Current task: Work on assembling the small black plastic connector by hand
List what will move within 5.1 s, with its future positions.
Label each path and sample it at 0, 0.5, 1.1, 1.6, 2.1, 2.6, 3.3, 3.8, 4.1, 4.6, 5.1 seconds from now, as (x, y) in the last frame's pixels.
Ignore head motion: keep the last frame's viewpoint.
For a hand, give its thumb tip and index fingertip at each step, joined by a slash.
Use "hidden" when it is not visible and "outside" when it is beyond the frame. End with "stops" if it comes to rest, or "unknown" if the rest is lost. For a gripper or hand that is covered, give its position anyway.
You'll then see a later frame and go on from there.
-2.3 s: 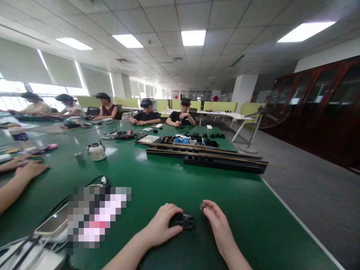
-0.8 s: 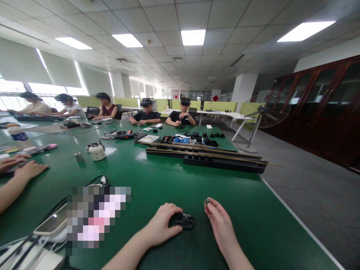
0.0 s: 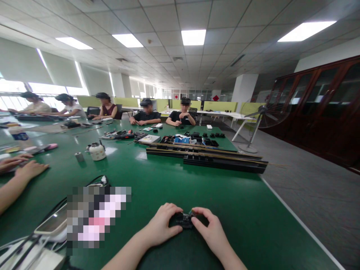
small gray metal insert: (191, 214) (186, 220) (186, 221) (186, 218) (186, 218) (186, 218) (187, 221) (190, 216) (193, 212) (198, 208) (204, 204)
right hand: (193, 218)/(192, 211) (189, 226)/(186, 220) (190, 231)/(185, 216) (192, 228)/(188, 212) (192, 226)/(189, 212) (192, 227)/(188, 215) (190, 228)/(187, 224) (193, 220)/(191, 215) (194, 215)/(194, 212) (198, 210)/(197, 204) (206, 204)/(203, 200)

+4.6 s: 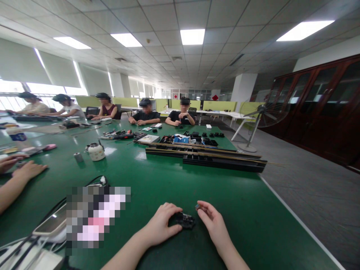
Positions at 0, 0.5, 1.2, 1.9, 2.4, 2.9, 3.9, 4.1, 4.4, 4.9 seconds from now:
small gray metal insert: (197, 207) (203, 203) (204, 202) (197, 206) (187, 215) (185, 221) (186, 217) (186, 218) (186, 217) (185, 220)
right hand: (198, 209)/(196, 203) (205, 203)/(203, 199) (207, 203)/(206, 199) (198, 209)/(197, 205) (191, 220)/(188, 213) (188, 229)/(183, 221) (190, 227)/(188, 210) (190, 226)/(188, 211) (190, 226)/(187, 214) (189, 229)/(185, 218)

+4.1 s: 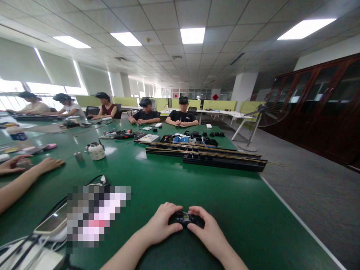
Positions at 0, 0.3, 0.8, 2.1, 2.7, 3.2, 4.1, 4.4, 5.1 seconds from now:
small gray metal insert: (186, 217) (186, 217) (186, 219) (195, 208) (202, 202) (202, 202) (193, 209) (188, 215) (186, 220)
right hand: (191, 226)/(188, 210) (190, 225)/(188, 213) (189, 228)/(186, 217) (196, 211)/(195, 205) (204, 204)/(203, 200) (204, 204)/(203, 200) (193, 213)/(193, 206) (191, 221)/(189, 213) (188, 226)/(185, 218)

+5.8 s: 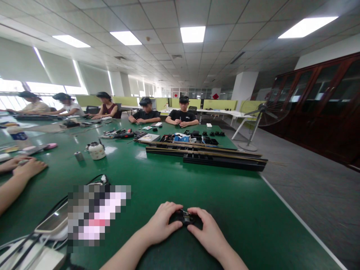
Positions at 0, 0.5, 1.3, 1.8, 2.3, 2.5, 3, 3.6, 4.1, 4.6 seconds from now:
small gray metal insert: (187, 216) (186, 217) (186, 217) (186, 221) (189, 214) (192, 212) (199, 204) (204, 200) (204, 200) (201, 202)
right hand: (191, 227)/(187, 212) (191, 224)/(188, 211) (190, 224)/(187, 212) (189, 229)/(186, 223) (192, 219)/(190, 213) (193, 215)/(192, 211) (200, 206)/(200, 202) (207, 203)/(205, 198) (206, 202)/(205, 198) (202, 204)/(202, 200)

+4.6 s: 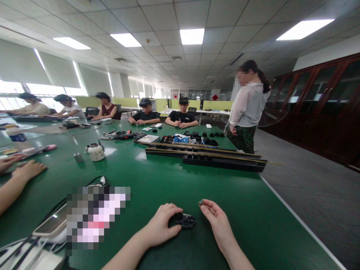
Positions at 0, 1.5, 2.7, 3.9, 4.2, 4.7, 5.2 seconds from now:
small gray metal insert: (201, 203) (186, 221) (186, 217) (187, 222) (186, 221) (190, 214) (196, 207)
right hand: (202, 205)/(202, 201) (189, 227)/(183, 220) (190, 228)/(187, 213) (190, 229)/(187, 223) (189, 227)/(187, 222) (192, 218)/(192, 215) (196, 209)/(196, 204)

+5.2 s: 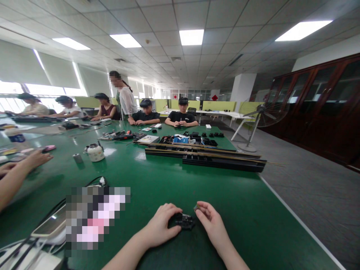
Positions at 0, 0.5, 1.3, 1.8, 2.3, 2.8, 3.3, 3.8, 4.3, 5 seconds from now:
small gray metal insert: (196, 208) (204, 202) (205, 201) (197, 205) (187, 215) (185, 221) (186, 218) (185, 217) (185, 217) (185, 220)
right hand: (196, 210)/(196, 204) (205, 203)/(203, 199) (208, 201)/(206, 198) (198, 208)/(197, 204) (190, 220)/(188, 215) (189, 228)/(184, 221) (190, 229)/(186, 213) (192, 227)/(187, 212) (191, 224)/(188, 211) (190, 227)/(187, 216)

